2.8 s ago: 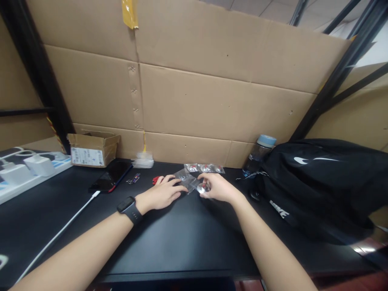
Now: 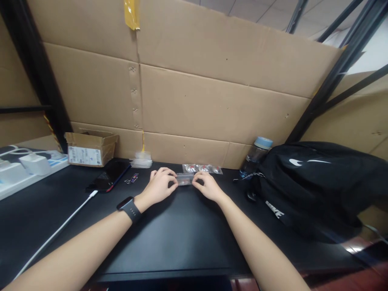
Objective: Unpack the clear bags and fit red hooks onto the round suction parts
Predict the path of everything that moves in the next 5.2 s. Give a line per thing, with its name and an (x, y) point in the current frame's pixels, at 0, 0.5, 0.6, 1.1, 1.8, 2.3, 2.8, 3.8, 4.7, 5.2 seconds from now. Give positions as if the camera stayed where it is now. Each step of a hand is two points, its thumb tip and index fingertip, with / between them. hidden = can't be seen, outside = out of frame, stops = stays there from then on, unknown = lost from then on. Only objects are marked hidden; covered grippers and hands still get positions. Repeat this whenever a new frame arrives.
pair of suction discs with red hooks: (185, 181) (185, 184) (185, 184) (184, 182) (184, 185) (187, 178) (198, 167) stops
small clear plastic bag: (185, 179) (185, 183) (185, 183) (183, 181) (183, 185) (186, 178) (197, 167) (200, 167) stops
round suction disc: hidden hidden hidden hidden hidden hidden (211, 185) (208, 182) (192, 183) (190, 184)
red hook: hidden hidden hidden hidden hidden hidden hidden (164, 181) (175, 182) (181, 183)
left hand: (178, 184)/(177, 187) (178, 183)/(180, 181) (179, 184)/(183, 182) (176, 182)/(181, 174) (177, 184)/(179, 173) (170, 176)/(172, 167) (164, 174)/(168, 168) (164, 180)/(163, 183) (174, 179)/(174, 181) (180, 183)/(181, 184)
right hand: (193, 183)/(193, 184) (193, 183)/(188, 175) (195, 185)/(185, 178) (190, 181)/(189, 174) (187, 186)/(188, 177) (190, 182)/(188, 174) (201, 168)/(199, 165) (208, 183)/(206, 181) (192, 189)/(189, 181) (187, 190)/(185, 177)

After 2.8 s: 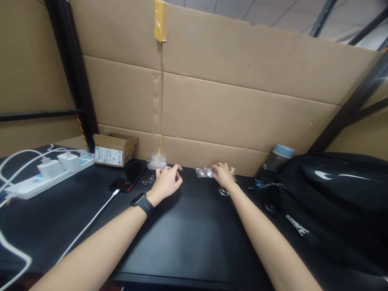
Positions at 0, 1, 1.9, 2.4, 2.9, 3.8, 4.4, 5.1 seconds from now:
round suction disc: (224, 192) (221, 189) (206, 189) (205, 191) (206, 191) (205, 189) (201, 188) (201, 199)
red hook: hidden (178, 185) (189, 187) (195, 188) (198, 188) (199, 188) (199, 187) (200, 196)
left hand: (179, 178)/(182, 172) (178, 184)/(177, 187) (188, 184)/(189, 185) (195, 188)/(196, 189) (197, 188)/(198, 189) (198, 189)/(198, 190) (197, 187)/(198, 188) (199, 202)/(201, 198)
right hand: (213, 173)/(211, 170) (222, 190)/(219, 187) (206, 195)/(203, 187) (202, 196)/(200, 183) (201, 197)/(200, 183) (201, 197)/(203, 186) (202, 192)/(201, 189) (204, 194)/(202, 195)

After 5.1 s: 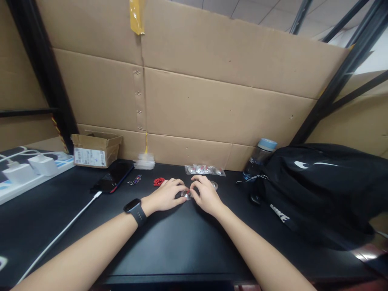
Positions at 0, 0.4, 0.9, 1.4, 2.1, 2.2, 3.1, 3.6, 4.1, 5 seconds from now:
round suction disc: (215, 186) (215, 186) (212, 185) (212, 181) (196, 182) (196, 182) (187, 182) (186, 185) (185, 192) (189, 193)
red hook: hidden hidden (166, 182) (166, 182) (181, 181) (182, 179) (186, 182) (188, 184) (187, 189) (191, 190)
left hand: (187, 199)/(190, 194) (162, 180)/(165, 179) (165, 182)/(166, 181) (167, 177)/(165, 180) (182, 181)/(182, 177) (183, 181)/(183, 180) (186, 183)/(187, 185) (186, 179)/(188, 180) (187, 188)/(186, 190) (156, 175)/(154, 171)
right hand: (192, 190)/(190, 191) (206, 188)/(204, 182) (210, 186)/(210, 179) (210, 182)/(210, 177) (194, 188)/(195, 176) (193, 189)/(194, 177) (188, 192)/(190, 182) (192, 186)/(191, 187) (192, 186)/(190, 187) (195, 192)/(192, 190)

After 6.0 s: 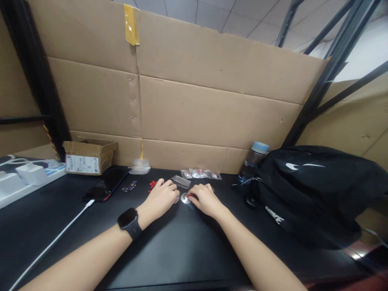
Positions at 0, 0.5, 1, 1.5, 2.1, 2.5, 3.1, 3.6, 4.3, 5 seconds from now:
round suction disc: (176, 199) (175, 199) (182, 194) (185, 191) (191, 194) (191, 195) (194, 195) (192, 196) (189, 193) (189, 189)
round suction disc: (186, 198) (189, 197) (188, 194) (187, 191) (192, 194) (192, 195) (195, 195) (192, 196) (189, 193) (190, 189)
small clear plastic bag: (181, 182) (181, 182) (181, 182) (181, 182) (181, 182) (185, 184) (184, 186) (186, 188) (185, 191) (187, 194)
left hand: (179, 196)/(176, 200) (177, 195)/(175, 200) (180, 191)/(180, 194) (183, 190)/(183, 191) (179, 196)/(181, 187) (181, 196)/(181, 194) (179, 202)/(185, 200) (180, 206)/(186, 203) (181, 207)/(188, 206) (181, 211)/(189, 209)
right hand: (189, 198)/(188, 198) (192, 195)/(192, 198) (192, 192)/(192, 195) (187, 189)/(188, 189) (189, 201)/(184, 189) (187, 201)/(187, 193) (190, 203)/(192, 196) (191, 201)/(191, 199) (190, 199)/(192, 189) (192, 192)/(193, 187)

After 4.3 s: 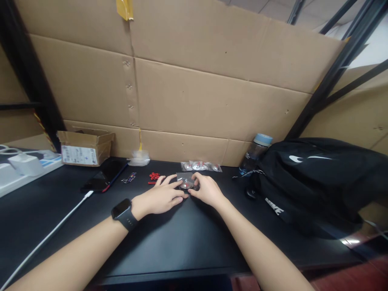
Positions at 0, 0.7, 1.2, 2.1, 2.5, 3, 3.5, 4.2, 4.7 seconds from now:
round suction disc: (189, 184) (189, 180) (186, 180) (184, 183) (185, 182) (188, 181) (187, 183) (184, 183) (176, 164)
round suction disc: (190, 184) (190, 180) (187, 180) (185, 183) (186, 183) (188, 181) (187, 183) (184, 183) (177, 164)
small clear plastic bag: (186, 183) (187, 185) (186, 185) (183, 188) (185, 183) (186, 181) (187, 182) (183, 182) (175, 164)
left hand: (181, 199)/(188, 198) (182, 202)/(189, 200) (181, 204)/(186, 203) (171, 191)/(180, 187) (181, 188)/(180, 189) (179, 186)/(183, 176) (182, 188)/(186, 181) (176, 178)/(182, 180) (173, 164)/(173, 165)
right hand: (190, 191)/(192, 181) (192, 184)/(194, 179) (189, 185)/(192, 179) (190, 190)/(189, 187) (190, 186)/(190, 187) (194, 179)/(195, 184) (191, 186)/(187, 180) (197, 179)/(196, 180) (206, 185)/(202, 180)

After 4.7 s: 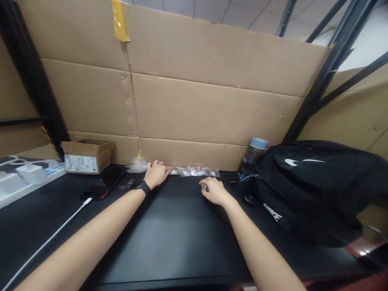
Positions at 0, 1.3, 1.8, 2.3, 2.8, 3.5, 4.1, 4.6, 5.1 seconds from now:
round suction disc: (204, 187) (194, 186) (185, 189) (182, 189) (182, 187) (179, 190) (177, 199) stops
red hook: hidden hidden (172, 185) (176, 187) (175, 187) (178, 189) (179, 196) stops
left hand: (170, 170)/(170, 171) (166, 181)/(167, 182) (172, 187)/(173, 183) (176, 188)/(177, 189) (175, 188)/(177, 188) (177, 188)/(176, 189) (173, 192)/(176, 191) (159, 185)/(161, 187) (164, 179)/(165, 181)
right hand: (204, 191)/(199, 186) (191, 190)/(188, 182) (183, 198)/(181, 182) (179, 196)/(179, 182) (177, 196)/(179, 185) (181, 190)/(179, 190) (182, 196)/(181, 197) (199, 190)/(197, 181) (199, 188)/(199, 180)

